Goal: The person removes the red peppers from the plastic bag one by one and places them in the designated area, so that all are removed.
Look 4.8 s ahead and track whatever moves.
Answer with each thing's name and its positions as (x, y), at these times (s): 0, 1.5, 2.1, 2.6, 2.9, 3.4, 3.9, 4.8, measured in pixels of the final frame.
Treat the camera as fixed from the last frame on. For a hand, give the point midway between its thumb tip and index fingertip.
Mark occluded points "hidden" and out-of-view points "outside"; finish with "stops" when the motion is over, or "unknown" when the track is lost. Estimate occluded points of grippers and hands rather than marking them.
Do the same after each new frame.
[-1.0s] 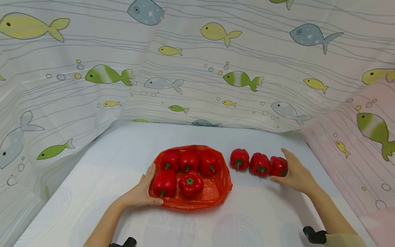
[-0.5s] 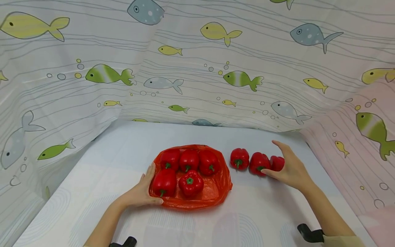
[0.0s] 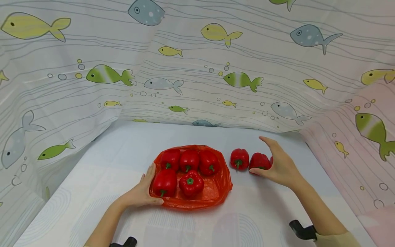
red bell pepper: (191, 184) (191, 184) (191, 184) (191, 191) (191, 192) (190, 191) (194, 178) (199, 166)
right hand: (252, 155) (202, 158) (186, 160) (184, 174) (185, 190) (182, 194) (184, 180) (192, 168)

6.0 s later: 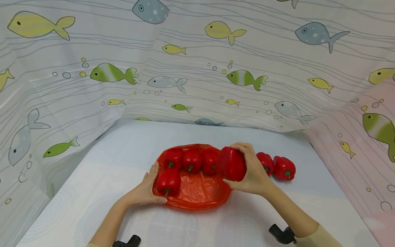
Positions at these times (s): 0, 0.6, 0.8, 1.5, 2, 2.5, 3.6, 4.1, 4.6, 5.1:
red bell pepper: (232, 164) (246, 166) (249, 167) (247, 183) (246, 180) stops
right hand: (225, 165) (239, 167) (242, 168) (242, 184) (239, 181) (242, 167) (230, 157) (222, 156) (212, 156) (199, 157)

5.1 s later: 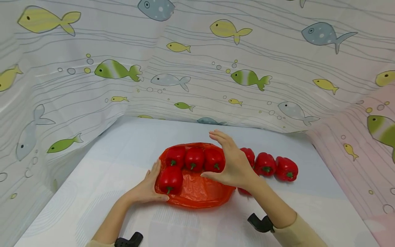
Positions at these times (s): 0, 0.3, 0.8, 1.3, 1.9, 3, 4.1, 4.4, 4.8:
red bell pepper: (170, 180) (170, 180) (170, 180) (170, 180) (170, 178) (179, 168) (201, 163) (211, 162) (222, 163)
right hand: (202, 156) (191, 157) (177, 160) (165, 163) (163, 176) (170, 168) (195, 163) (205, 162) (216, 162)

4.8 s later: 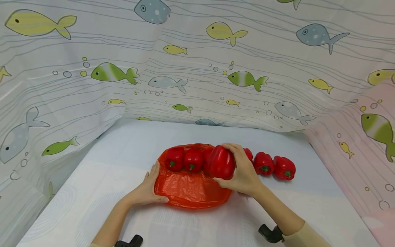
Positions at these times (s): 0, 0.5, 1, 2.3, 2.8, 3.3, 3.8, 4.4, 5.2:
red bell pepper: (220, 163) (234, 164) (246, 166) (270, 174) (276, 180) (271, 185) stops
right hand: (215, 163) (227, 163) (241, 166) (265, 173) (270, 180) (264, 186) (262, 185) (260, 174) (242, 164)

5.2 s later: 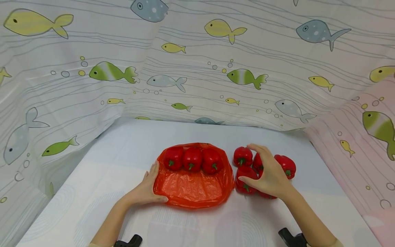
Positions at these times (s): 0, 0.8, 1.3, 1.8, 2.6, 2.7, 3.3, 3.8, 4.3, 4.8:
right hand: (241, 164) (217, 157) (209, 153) (206, 149) (201, 152) (200, 152) (199, 159) (201, 161) (201, 165) (203, 159)

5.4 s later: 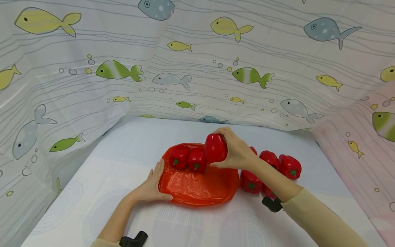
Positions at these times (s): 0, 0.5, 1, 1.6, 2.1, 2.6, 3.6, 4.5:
red bell pepper: (216, 149) (232, 146) (248, 147) (261, 150) (274, 154) (285, 158) (306, 173) (300, 192)
right hand: (210, 149) (226, 146) (243, 146) (256, 149) (271, 152) (281, 157) (300, 174) (293, 194)

